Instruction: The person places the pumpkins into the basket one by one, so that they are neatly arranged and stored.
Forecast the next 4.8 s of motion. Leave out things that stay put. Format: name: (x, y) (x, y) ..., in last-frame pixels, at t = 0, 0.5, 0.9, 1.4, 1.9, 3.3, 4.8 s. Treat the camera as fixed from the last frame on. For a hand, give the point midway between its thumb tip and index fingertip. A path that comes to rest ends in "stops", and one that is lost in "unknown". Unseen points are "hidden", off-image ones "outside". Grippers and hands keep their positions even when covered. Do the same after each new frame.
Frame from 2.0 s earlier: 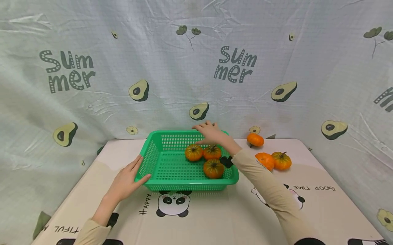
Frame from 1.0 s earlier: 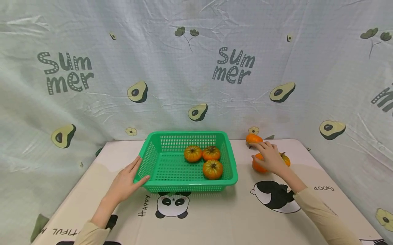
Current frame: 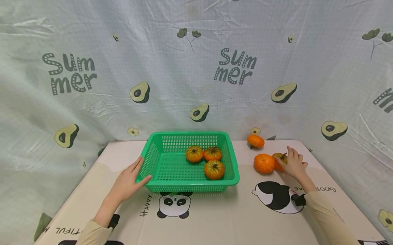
small orange pumpkin: (281, 162) (280, 161) (280, 161) (280, 162) (282, 161) (277, 153) (238, 150)
right hand: (279, 152) (278, 157) (277, 159) (277, 159) (280, 158) (272, 151) (233, 149)

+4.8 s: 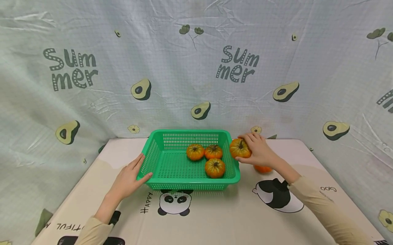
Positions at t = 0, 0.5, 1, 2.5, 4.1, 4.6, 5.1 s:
small orange pumpkin: (240, 149) (225, 146) (207, 141) (192, 154) (194, 167) stops
right hand: (234, 148) (219, 146) (202, 142) (185, 154) (189, 167) (189, 165) (188, 157)

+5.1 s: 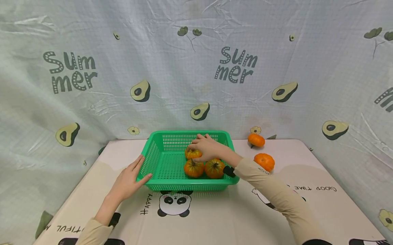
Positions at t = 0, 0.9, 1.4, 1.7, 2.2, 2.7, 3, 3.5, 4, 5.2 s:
right hand: (187, 157) (211, 158) (232, 158) (242, 157) (251, 162) (253, 164) (253, 163) (255, 161) (256, 164) (250, 159)

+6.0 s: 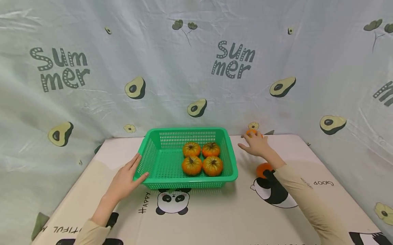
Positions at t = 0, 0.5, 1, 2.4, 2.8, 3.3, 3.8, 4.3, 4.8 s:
small orange pumpkin: (265, 171) (308, 168) hidden (263, 167) (258, 156) (239, 142) (213, 132) (189, 130) (174, 139)
right hand: (238, 143) (265, 151) unknown

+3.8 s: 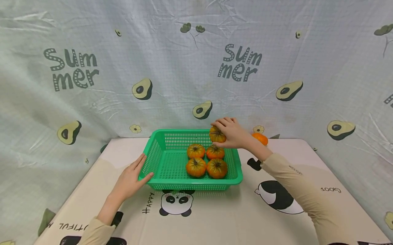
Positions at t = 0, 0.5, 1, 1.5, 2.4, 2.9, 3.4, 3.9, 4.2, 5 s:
small orange pumpkin: (219, 134) (194, 132) (179, 140) (175, 147) (177, 152) stops
right hand: (209, 135) (185, 131) (172, 138) (168, 146) (170, 151) (172, 143) (192, 130) (223, 133) (238, 134) (251, 141)

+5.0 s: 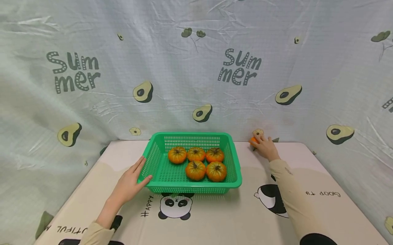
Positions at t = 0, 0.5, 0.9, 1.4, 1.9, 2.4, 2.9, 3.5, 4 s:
small orange pumpkin: (257, 142) (260, 143) (262, 143) (264, 147) (263, 147) (264, 148) (261, 148) (258, 148) (255, 147)
right hand: (251, 144) (256, 144) (259, 145) (259, 146) (257, 146) (258, 146) (255, 146) (252, 148) (250, 146)

